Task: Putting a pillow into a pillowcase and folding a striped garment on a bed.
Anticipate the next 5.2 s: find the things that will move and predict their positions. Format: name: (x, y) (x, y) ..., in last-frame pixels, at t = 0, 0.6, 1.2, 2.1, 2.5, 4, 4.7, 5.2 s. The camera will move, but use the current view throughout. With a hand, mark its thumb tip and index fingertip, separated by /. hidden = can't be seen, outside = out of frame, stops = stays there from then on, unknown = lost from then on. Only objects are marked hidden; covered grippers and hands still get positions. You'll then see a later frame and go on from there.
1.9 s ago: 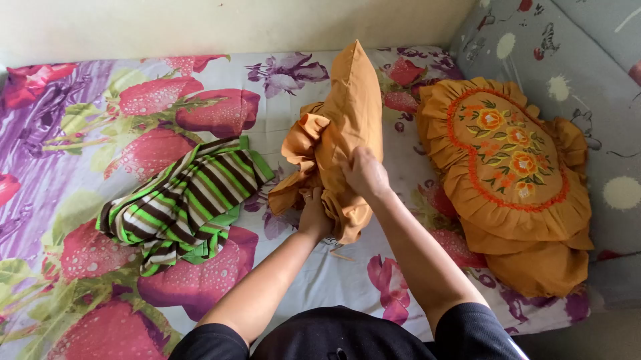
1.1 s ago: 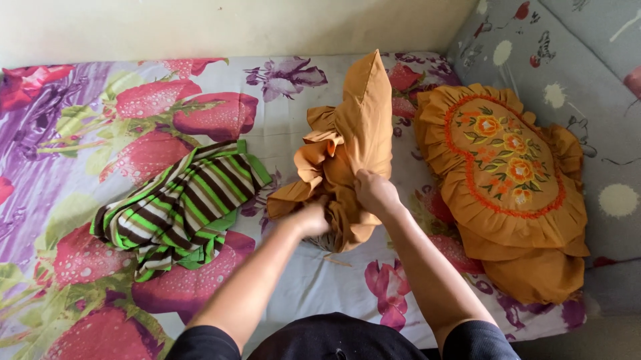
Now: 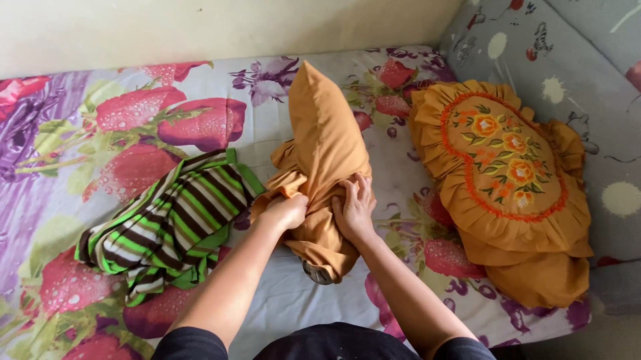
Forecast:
orange ruffled embroidered pillowcase: (325, 175) (295, 183) (271, 176) (274, 179) (269, 184) (349, 269) (330, 252) (316, 257)
grey and black patterned pillow: (319, 272) (305, 259) (295, 248) (296, 259) (291, 268) (306, 222) (296, 201) (282, 184)
left hand: (304, 209)/(304, 208) (260, 193)/(255, 180) (263, 192)/(264, 170) (270, 181)/(256, 168) (252, 209)/(211, 197) (298, 184)/(286, 156) (313, 170)/(299, 139) (294, 152)/(282, 142)
right hand: (335, 200)/(344, 181) (325, 217)/(314, 192) (305, 191)/(301, 171) (308, 201)/(307, 196) (297, 237)/(325, 212) (364, 139)/(353, 141) (341, 99)/(339, 95) (298, 253)/(292, 234)

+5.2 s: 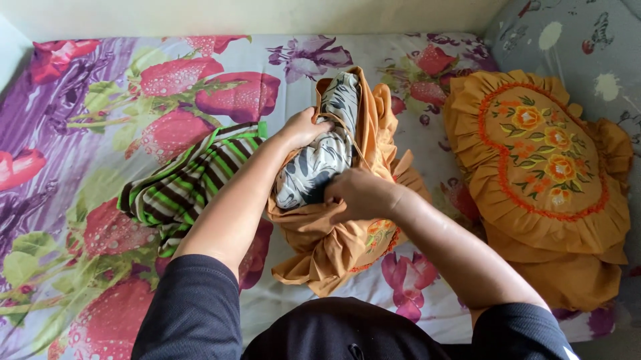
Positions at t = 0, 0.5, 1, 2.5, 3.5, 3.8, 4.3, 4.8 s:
orange ruffled embroidered pillowcase: (346, 228) (341, 218) (376, 253) (386, 251) (395, 242) (392, 228) (381, 228) (379, 230)
grey and black patterned pillow: (319, 155) (360, 112) (378, 200) (379, 200) (363, 195) (367, 201) (358, 203) (357, 205)
left hand: (332, 126)/(320, 116) (353, 129)/(338, 124) (391, 174)/(386, 132) (390, 171)/(387, 166) (354, 128)/(365, 136) (371, 136)/(380, 143) (365, 137)/(380, 133) (365, 147)/(372, 123)
right hand: (332, 220)/(327, 201) (332, 188)/(322, 176) (413, 145)/(417, 139) (453, 91)/(457, 90) (406, 179)/(404, 178) (413, 130)/(409, 124) (377, 145)/(366, 142) (376, 136)/(378, 121)

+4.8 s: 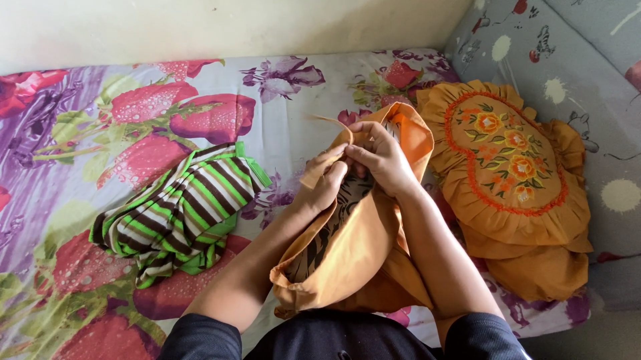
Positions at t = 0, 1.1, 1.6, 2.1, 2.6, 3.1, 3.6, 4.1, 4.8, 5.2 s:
orange ruffled embroidered pillowcase: (359, 238) (347, 233) (347, 228) (343, 224) (343, 224) (346, 224) (352, 224) (355, 226) (346, 223) (344, 224)
grey and black patterned pillow: (335, 215) (328, 203) (335, 195) (350, 150) (357, 145) (368, 127) (311, 257) (308, 265) (370, 131) (367, 130)
left hand: (339, 159)/(344, 136) (341, 141)/(349, 140) (338, 162)/(338, 165) (331, 199)/(316, 199) (310, 150)/(309, 166) (326, 141)/(337, 137) (356, 158)/(361, 163) (355, 167)/(357, 173) (340, 147)/(346, 153) (346, 162)/(342, 160)
right hand: (349, 147)/(349, 134) (362, 143)/(353, 132) (374, 133)/(372, 125) (371, 137)/(373, 129) (379, 143)/(374, 134) (350, 155)/(348, 159) (366, 137)/(360, 134) (350, 139)/(338, 128) (346, 163)/(347, 149) (351, 158)/(354, 154)

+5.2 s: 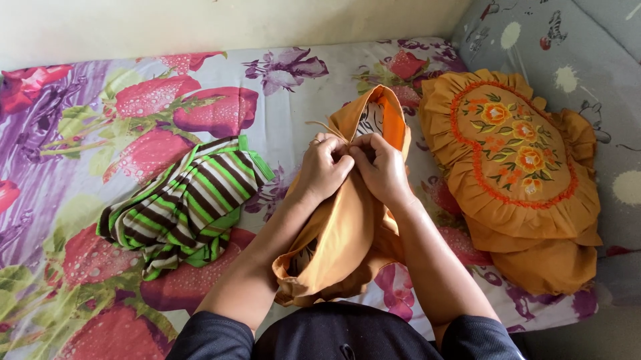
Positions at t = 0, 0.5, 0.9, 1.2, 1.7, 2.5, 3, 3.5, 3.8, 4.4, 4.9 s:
orange ruffled embroidered pillowcase: (347, 218) (346, 217) (352, 218) (351, 220) (350, 219) (341, 221) (302, 200) (292, 211) (292, 213) (302, 204) (298, 203)
grey and black patterned pillow: (369, 122) (370, 122) (368, 126) (366, 125) (361, 122) (356, 115) (283, 113) hidden hidden hidden hidden
left hand: (348, 155)/(344, 153) (350, 154)/(345, 153) (350, 152)/(347, 149) (355, 156)/(352, 150) (346, 153)/(340, 155) (345, 172)/(337, 172) (281, 164)/(261, 151) (235, 198)/(214, 201) (226, 190)/(219, 204) (234, 202)/(222, 200) (277, 199)/(253, 171)
right hand: (353, 150)/(355, 146) (357, 148)/(353, 143) (367, 148)/(358, 148) (370, 147)/(364, 153) (365, 152)/(356, 151) (353, 141)/(352, 136) (374, 169)/(376, 161) (359, 211)/(370, 217) (369, 202)/(373, 215) (351, 172)/(369, 158) (305, 200)/(317, 178)

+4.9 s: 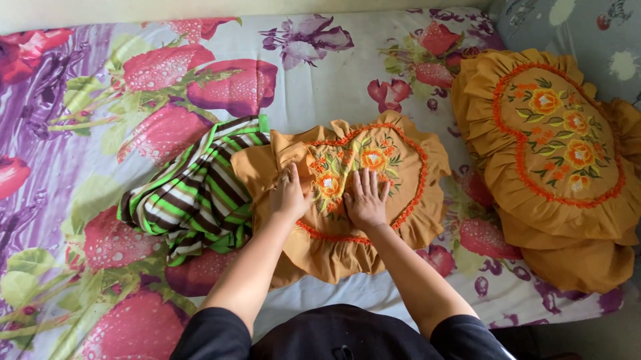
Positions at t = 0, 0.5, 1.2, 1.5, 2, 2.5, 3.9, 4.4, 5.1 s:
orange ruffled embroidered pillowcase: (339, 195) (335, 198) (338, 191) (332, 190) (339, 189) (341, 190) (331, 191) (349, 205) (344, 205)
left hand: (315, 191)/(292, 161) (245, 191)/(241, 199) (328, 230)/(310, 181) (336, 228)/(312, 178) (350, 209)/(320, 176) (342, 179)/(321, 154) (277, 154)/(243, 162) (256, 145)/(252, 161) (228, 154)/(236, 153)
right hand: (346, 193)/(358, 170) (307, 219)/(317, 191) (353, 200)/(380, 180) (367, 191)/(395, 172) (379, 184)/(397, 164) (356, 162)/(368, 140) (392, 143)/(410, 148) (452, 137)/(434, 143) (453, 134)/(447, 132)

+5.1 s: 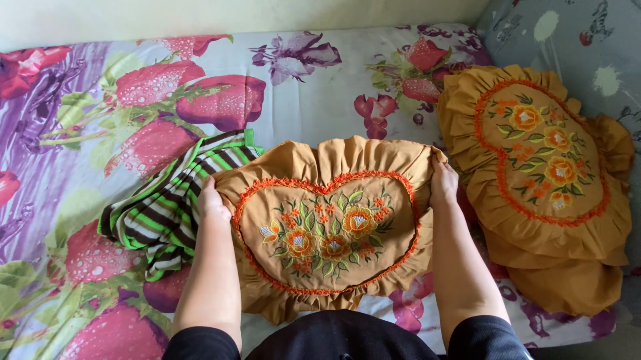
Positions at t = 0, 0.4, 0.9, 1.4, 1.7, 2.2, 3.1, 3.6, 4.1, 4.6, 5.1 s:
orange ruffled embroidered pillowcase: (325, 228) (326, 225) (325, 215) stops
left hand: (207, 176)/(216, 173) (194, 187)/(187, 184) (330, 210)/(322, 186) (323, 212)/(287, 186) (337, 231)/(309, 186) (338, 231)/(307, 187) (338, 231)/(309, 186) (332, 193)/(313, 169) (313, 190)/(293, 170) (322, 218)/(304, 191) (331, 239)/(310, 202)
right hand: (437, 155)/(431, 153) (436, 157)/(435, 158) (333, 208)/(335, 185) (348, 191)/(365, 172) (351, 190)/(360, 172) (326, 188)/(331, 169) (357, 179)/(372, 163) (359, 180)/(371, 165) (361, 180)/(372, 165) (355, 198)/(365, 177) (337, 218)/(344, 193)

